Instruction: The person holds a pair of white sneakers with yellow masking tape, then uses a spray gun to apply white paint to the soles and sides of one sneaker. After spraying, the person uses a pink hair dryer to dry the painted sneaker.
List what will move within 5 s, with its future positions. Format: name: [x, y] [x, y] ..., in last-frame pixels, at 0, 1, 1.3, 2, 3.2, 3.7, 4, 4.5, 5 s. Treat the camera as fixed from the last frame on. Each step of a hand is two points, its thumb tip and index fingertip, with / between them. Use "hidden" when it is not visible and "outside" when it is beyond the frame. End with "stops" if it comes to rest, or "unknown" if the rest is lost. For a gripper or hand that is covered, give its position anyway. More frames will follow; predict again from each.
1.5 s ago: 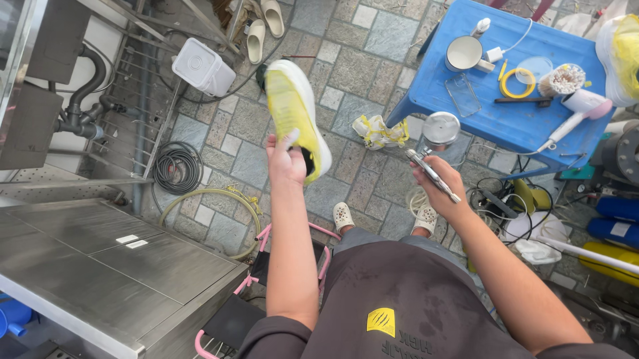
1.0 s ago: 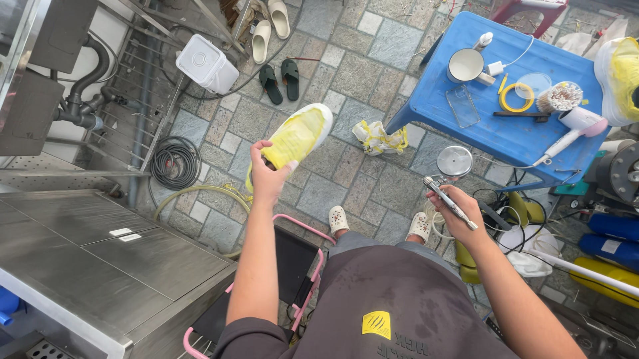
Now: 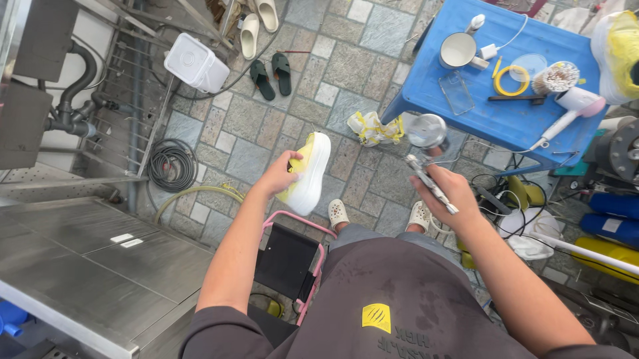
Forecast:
white sneaker with yellow masking tape: [309, 173] [326, 128] [332, 131] [343, 134] [323, 134] [329, 128] [333, 126] [335, 127] [342, 139]
silver spray gun with paint cup: [425, 168] [391, 165] [402, 147] [401, 168] [418, 160] [415, 151] [432, 140] [413, 165] [465, 132]
left hand: [299, 178]/[300, 158] [327, 129]/[307, 104] [330, 129]/[311, 110] [324, 125]/[323, 121] [319, 133]/[309, 121] [313, 134]/[308, 127] [311, 137]/[307, 130] [311, 142]/[306, 133] [315, 157]/[312, 148]
right hand: [413, 182]/[424, 179] [390, 187]/[399, 187] [392, 165]/[399, 168] [396, 187]/[402, 188] [407, 181]/[412, 182] [406, 169]/[414, 177] [417, 155]/[432, 165] [405, 187]/[411, 192] [446, 144]/[455, 151]

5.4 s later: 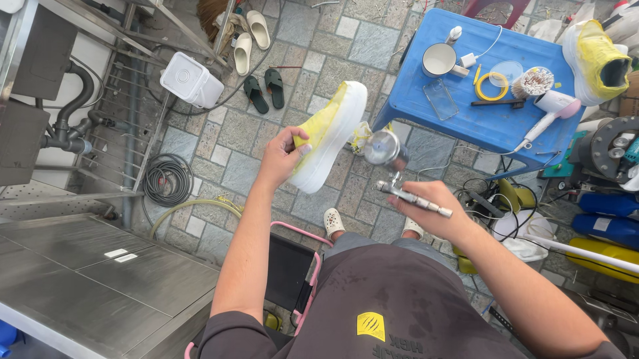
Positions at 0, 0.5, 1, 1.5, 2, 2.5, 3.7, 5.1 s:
white sneaker with yellow masking tape: [327, 136] [325, 130] [323, 159] [321, 172] [325, 138] [317, 144] [298, 144] [288, 172]
silver spray gun with paint cup: [396, 181] [397, 165] [425, 171] [431, 179] [384, 156] [380, 177] [385, 198] [444, 172]
left hand: [309, 148]/[305, 139] [320, 148]/[312, 119] [313, 172]/[304, 126] [317, 188]/[312, 152] [322, 132]/[312, 114] [312, 113]/[304, 99] [254, 110]/[249, 116] [283, 150]/[279, 162]
right hand: [390, 201]/[402, 205] [391, 184]/[402, 185] [413, 189]/[418, 192] [419, 195]/[430, 197] [393, 175]/[400, 163] [385, 196]/[397, 194] [399, 212]/[409, 203] [428, 187]/[432, 191]

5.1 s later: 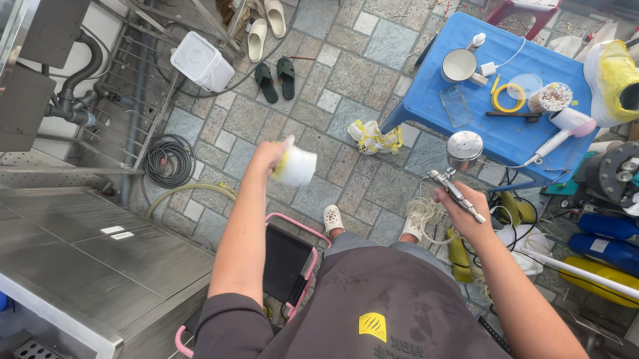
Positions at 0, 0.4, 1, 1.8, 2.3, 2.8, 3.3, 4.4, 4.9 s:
white sneaker with yellow masking tape: [295, 166] [287, 206] [303, 158] [319, 154] [311, 158] [314, 162] [313, 160] [305, 163] [299, 150]
silver spray gun with paint cup: [453, 177] [451, 181] [437, 184] [423, 147] [414, 169] [418, 157] [413, 169] [433, 147] [427, 168]
left hand: [292, 143]/[287, 155] [285, 197]/[292, 199] [284, 167]/[290, 183] [301, 174]/[299, 168] [297, 177]/[298, 166] [296, 180]/[299, 171] [296, 179]/[298, 170] [295, 176]/[291, 163] [290, 149]/[280, 142]
right hand: [436, 191]/[439, 195] [436, 195]/[438, 197] [428, 204]/[432, 202] [410, 163]/[422, 165] [418, 188]/[425, 192] [420, 174]/[424, 175] [418, 186]/[425, 189] [422, 167]/[435, 169] [418, 187]/[431, 186]

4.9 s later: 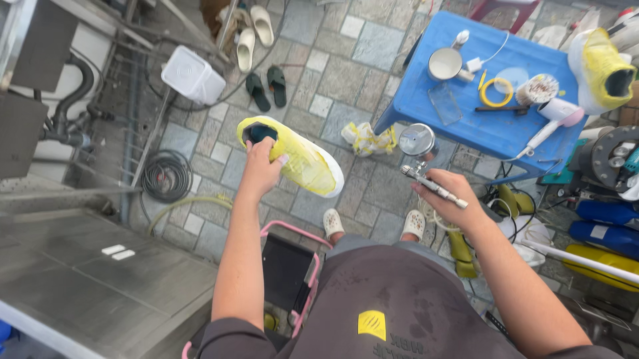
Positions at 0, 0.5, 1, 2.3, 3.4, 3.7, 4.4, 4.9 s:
white sneaker with yellow masking tape: [294, 157] [303, 128] [304, 139] [314, 156] [453, 217] [501, 236] [477, 181] [455, 139]
silver spray gun with paint cup: [421, 170] [406, 179] [401, 182] [419, 159] [579, 337] [629, 324] [524, 295] [589, 273]
left hand: [284, 157]/[274, 150] [285, 137]/[282, 127] [280, 140]/[279, 130] [288, 152]/[289, 141] [449, 183]/[425, 178] [501, 208]/[471, 198] [486, 151]/[457, 148] [459, 91]/[441, 102]
right hand: [413, 188]/[426, 187] [406, 199]/[418, 198] [407, 205]/[414, 206] [410, 179]/[423, 179] [548, 330]/[543, 327] [603, 335]/[604, 343] [520, 322]/[518, 318] [556, 267]/[567, 258]

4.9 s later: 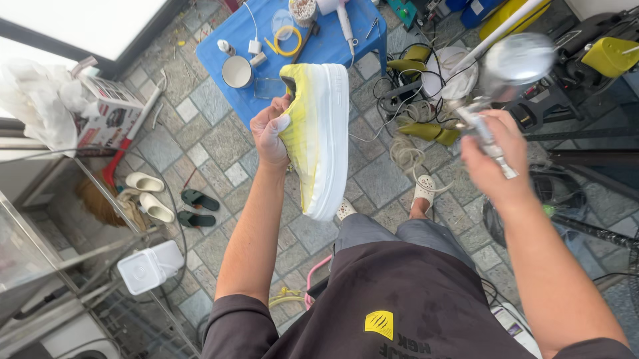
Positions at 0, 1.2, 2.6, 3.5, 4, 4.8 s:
white sneaker with yellow masking tape: [318, 138] [388, 113] [305, 110] [335, 82] [344, 79] [427, 95]
silver spray gun with paint cup: [487, 116] outside outside outside outside outside
left hand: [279, 119]/[284, 129] [359, 81]/[368, 79] [294, 101]/[293, 101] [321, 82]/[318, 84] [353, 81]/[351, 83] [414, 95]/[410, 93]
right hand: [466, 135]/[466, 120] outside outside [629, 158]/outside outside outside

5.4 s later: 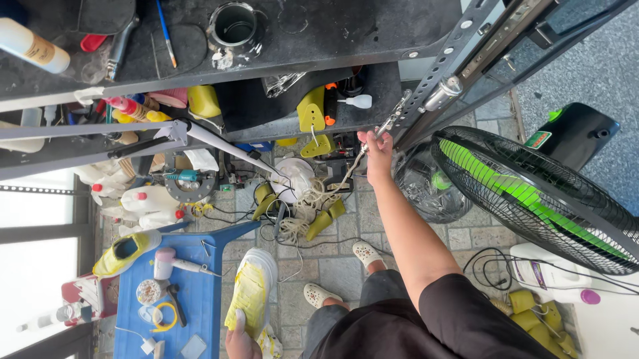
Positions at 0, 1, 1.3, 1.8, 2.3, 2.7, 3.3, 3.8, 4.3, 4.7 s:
white sneaker with yellow masking tape: [253, 293] outside outside outside outside outside outside outside outside outside
pink and white hair dryer: [168, 263] [168, 263] [180, 273] outside outside outside outside outside outside outside
left hand: [239, 310]/[242, 302] outside outside outside outside outside outside outside outside outside
right hand: [371, 133]/[376, 131] [256, 262]/[248, 251] [236, 267]/[225, 249] [210, 311]/[192, 305] outside outside outside outside outside outside

